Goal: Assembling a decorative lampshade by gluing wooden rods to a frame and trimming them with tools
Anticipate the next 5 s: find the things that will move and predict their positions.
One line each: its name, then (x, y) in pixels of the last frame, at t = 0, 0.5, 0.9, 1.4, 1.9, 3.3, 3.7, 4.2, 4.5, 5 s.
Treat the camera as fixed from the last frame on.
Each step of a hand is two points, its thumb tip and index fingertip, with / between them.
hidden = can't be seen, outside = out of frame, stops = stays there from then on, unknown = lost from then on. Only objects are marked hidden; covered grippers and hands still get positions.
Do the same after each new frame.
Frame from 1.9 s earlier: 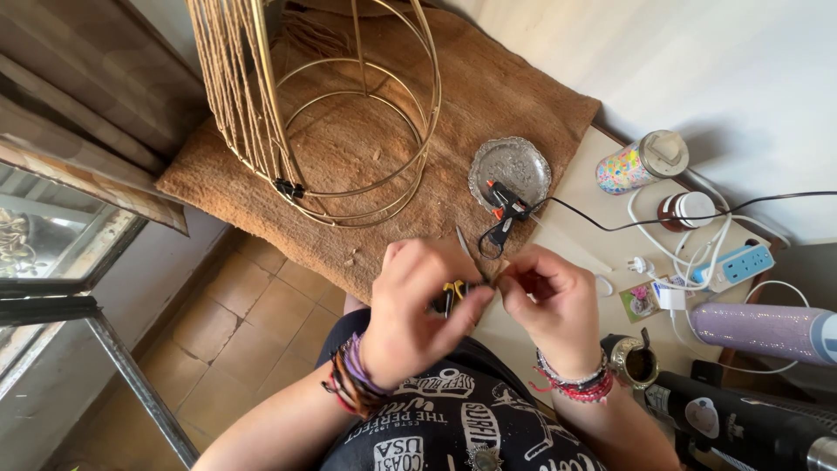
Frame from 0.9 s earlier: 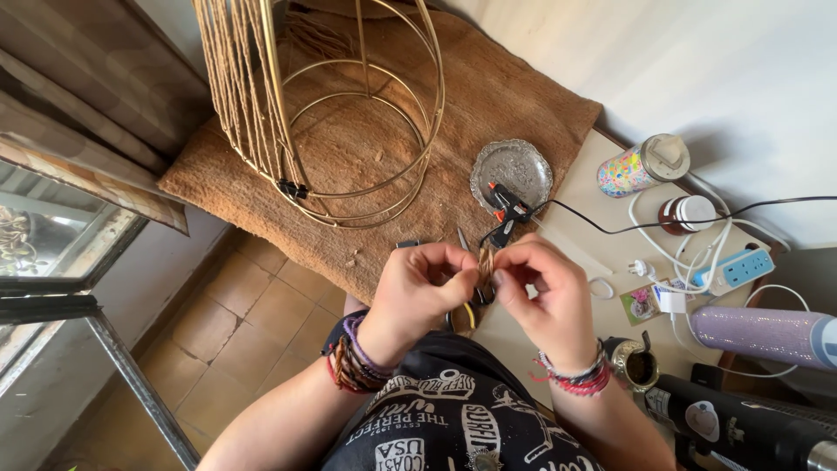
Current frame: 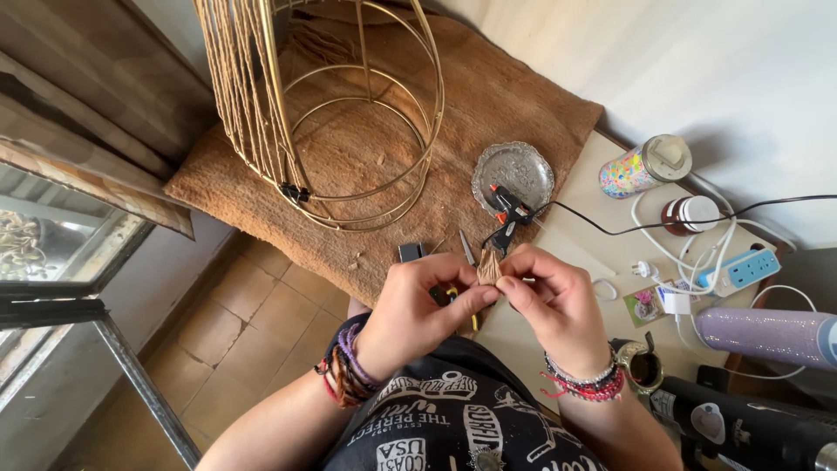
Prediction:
small tan paper piece: (489, 267) (487, 272) (488, 284) (477, 272) (480, 275) (482, 287) (481, 291) (483, 308) (488, 304) (478, 287)
left hand: (494, 295)/(479, 298) (485, 288)/(476, 296) (489, 303)/(473, 311) (482, 289)/(470, 316) (476, 277)/(454, 298) (494, 297)/(479, 321) (504, 306)/(482, 323) (489, 300)/(470, 345) (487, 291)/(472, 311) (497, 301)/(479, 309)
right hand: (502, 274)/(500, 288) (483, 293)/(497, 293) (487, 298)/(495, 304) (502, 277)/(493, 298) (498, 289)/(497, 302) (502, 271)/(502, 283) (490, 268)/(497, 280) (484, 280)/(488, 290) (494, 276)/(497, 285) (494, 276)/(496, 284)

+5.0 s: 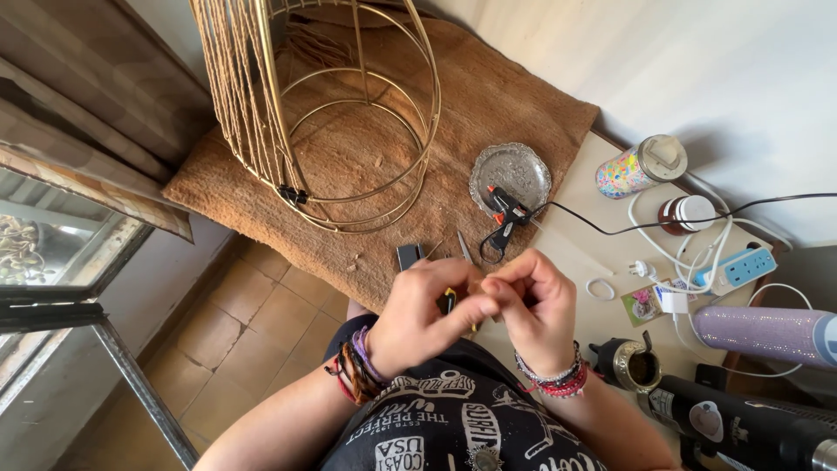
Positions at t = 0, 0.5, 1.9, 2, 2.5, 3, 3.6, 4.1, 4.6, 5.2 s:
black-handled scissors: (467, 256) (467, 256) (467, 256) (467, 256) (478, 265) (511, 243) (396, 235) (258, 346) (215, 401) (185, 402)
small tan paper piece: (480, 288) (485, 294) (496, 292) (480, 262) (473, 257) (466, 264) (412, 277) (351, 288) (326, 321) (277, 332)
left hand: (499, 301)/(480, 309) (505, 307)/(495, 319) (496, 278)/(490, 318) (460, 255)/(463, 278) (468, 247)/(448, 236) (453, 260)/(459, 245) (406, 281)/(413, 263) (339, 303)/(345, 282) (313, 331)/(322, 316) (266, 344)/(275, 323)
right hand: (495, 277)/(498, 285) (500, 264)/(496, 259) (494, 263)/(492, 272) (513, 236)/(510, 246) (479, 294)/(487, 279) (471, 294)/(504, 240) (429, 277)/(453, 246) (366, 383)/(377, 331) (337, 412)/(352, 358) (316, 396)/(328, 369)

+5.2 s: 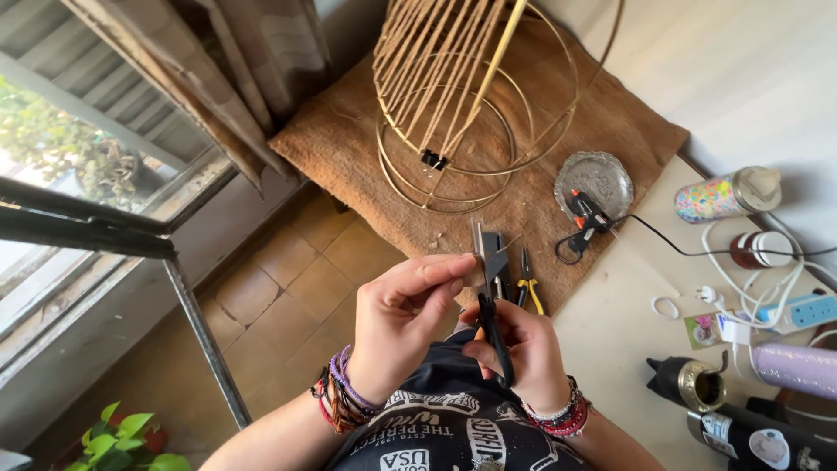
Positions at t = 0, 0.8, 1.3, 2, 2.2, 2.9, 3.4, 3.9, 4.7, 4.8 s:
black-handled scissors: (487, 301) (478, 322) (523, 303) (534, 281) (531, 280) (554, 298) (564, 290) (600, 280) (678, 189) (665, 195)
small tan paper piece: (473, 272) (474, 275) (505, 271) (517, 257) (515, 255) (521, 280) (528, 276) (553, 263) (585, 245) (578, 252)
left hand: (460, 282)/(473, 264) (457, 284)/(465, 272) (498, 282)/(491, 244) (512, 268)/(505, 227) (512, 267)/(503, 226) (530, 272)/(549, 269) (530, 264)/(559, 257) (528, 252)/(541, 236) (583, 241)/(576, 240) (575, 249)/(572, 245)
right hand: (460, 344)/(465, 323) (463, 362)/(461, 327) (489, 350)/(491, 320) (494, 333)/(497, 311) (492, 332)/(496, 312) (519, 350)/(526, 329) (523, 347)/(534, 334) (581, 322)/(581, 316) (592, 251)/(610, 228) (586, 256)/(602, 231)

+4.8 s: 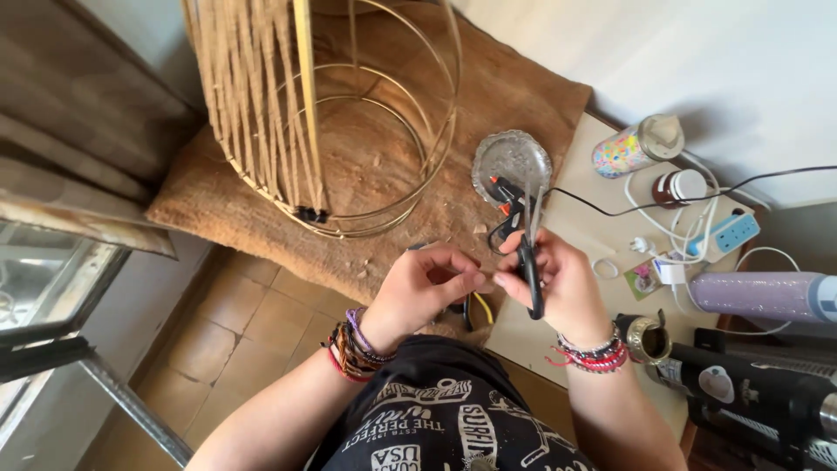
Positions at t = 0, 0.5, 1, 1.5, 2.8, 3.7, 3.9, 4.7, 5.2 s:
black-handled scissors: (528, 251) (486, 307) (482, 306) (457, 316) (500, 307) (468, 279) (469, 281) (492, 291) (508, 297)
small tan paper piece: (488, 279) (467, 268) (464, 267) (437, 285) (470, 236) (475, 228) (475, 228) hidden hidden
left hand: (481, 280)/(479, 275) (457, 271)/(452, 275) (456, 271)/(449, 277) (428, 289)/(420, 296) (475, 242)/(467, 243) (379, 280)/(368, 259) (374, 276)/(372, 272) (558, 324)/(558, 325) outside
right hand: (497, 281)/(507, 250) (464, 349)/(467, 338) (454, 344)/(461, 313) (434, 352)/(442, 328) (496, 333)/(502, 319) (475, 301)/(477, 279) (478, 304)/(481, 282) (534, 349)/(562, 323) outside

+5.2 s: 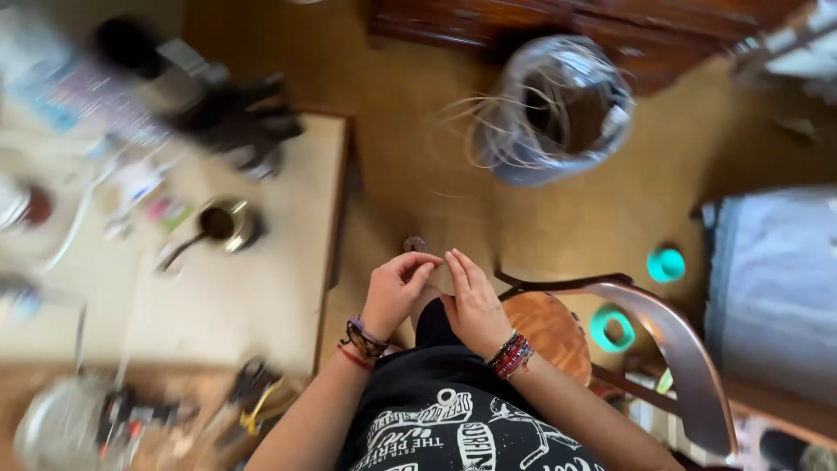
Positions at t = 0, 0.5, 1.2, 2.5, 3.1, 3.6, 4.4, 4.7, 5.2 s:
long tan paper cord: (460, 124) (460, 124) (460, 124) (545, 90) (579, 44) (544, 83) (507, 52) (551, 53) (556, 48)
left hand: (430, 265)/(440, 260) (516, 122)/(526, 123) (491, 82)/(496, 83) (535, 67)/(534, 75) (579, 36)/(572, 47) (627, 51)/(608, 63) (500, 166)/(489, 174) (552, 99)/(558, 93) (573, 108)/(571, 83)
right hand: (444, 298)/(447, 253) (528, 198)/(540, 156) (535, 164)/(549, 144) (587, 61)/(583, 57) outside (614, 50)/(610, 48) outside outside outside

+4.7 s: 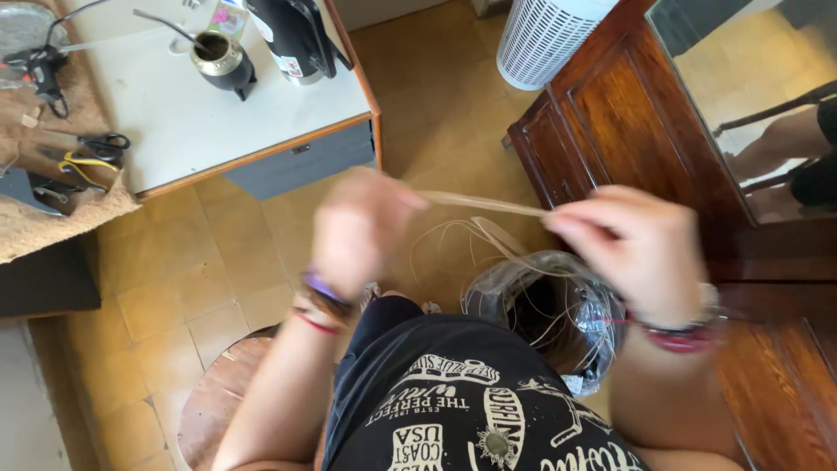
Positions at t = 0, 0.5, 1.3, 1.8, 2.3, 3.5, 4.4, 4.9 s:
long tan paper cord: (481, 203) (492, 209) (483, 191) (508, 233) (487, 227) (510, 243) (389, 252) (517, 245)
left hand: (406, 202)/(417, 206) (419, 232)/(445, 219) (387, 227)/(381, 233) (501, 230)/(502, 247) (484, 228)/(482, 218) (519, 262)/(520, 233) (539, 265)/(525, 254) (518, 252)/(507, 258)
right hand: (551, 223)/(555, 217) (552, 224)/(553, 218) (556, 200)/(551, 193) (518, 219)/(511, 195) (508, 234)/(500, 256) (520, 246)/(519, 243) (520, 249)/(531, 253) (526, 240)/(530, 247)

